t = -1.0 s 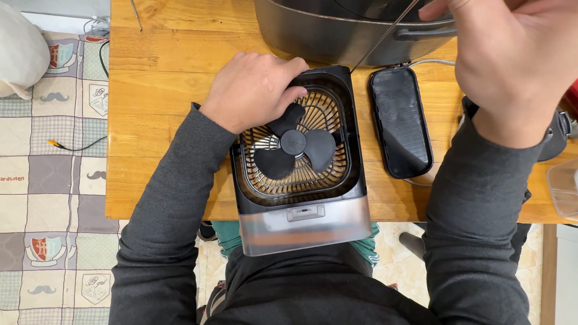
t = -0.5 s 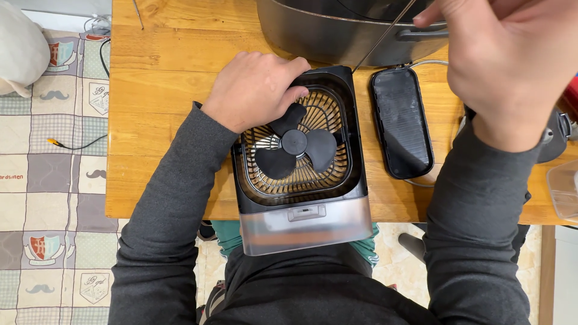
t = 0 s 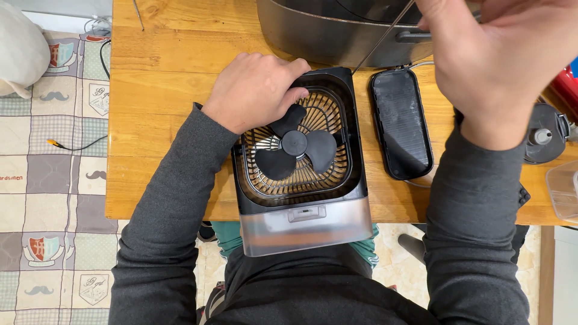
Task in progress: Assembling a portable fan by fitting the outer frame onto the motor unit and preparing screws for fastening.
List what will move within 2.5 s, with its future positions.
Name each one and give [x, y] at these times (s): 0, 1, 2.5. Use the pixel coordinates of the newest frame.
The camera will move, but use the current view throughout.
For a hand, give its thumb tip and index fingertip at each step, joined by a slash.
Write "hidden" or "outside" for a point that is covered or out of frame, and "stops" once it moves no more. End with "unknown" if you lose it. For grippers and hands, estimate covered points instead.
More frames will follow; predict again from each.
right hand: outside/[437, 30] outside/[436, 19] outside/[449, 40]

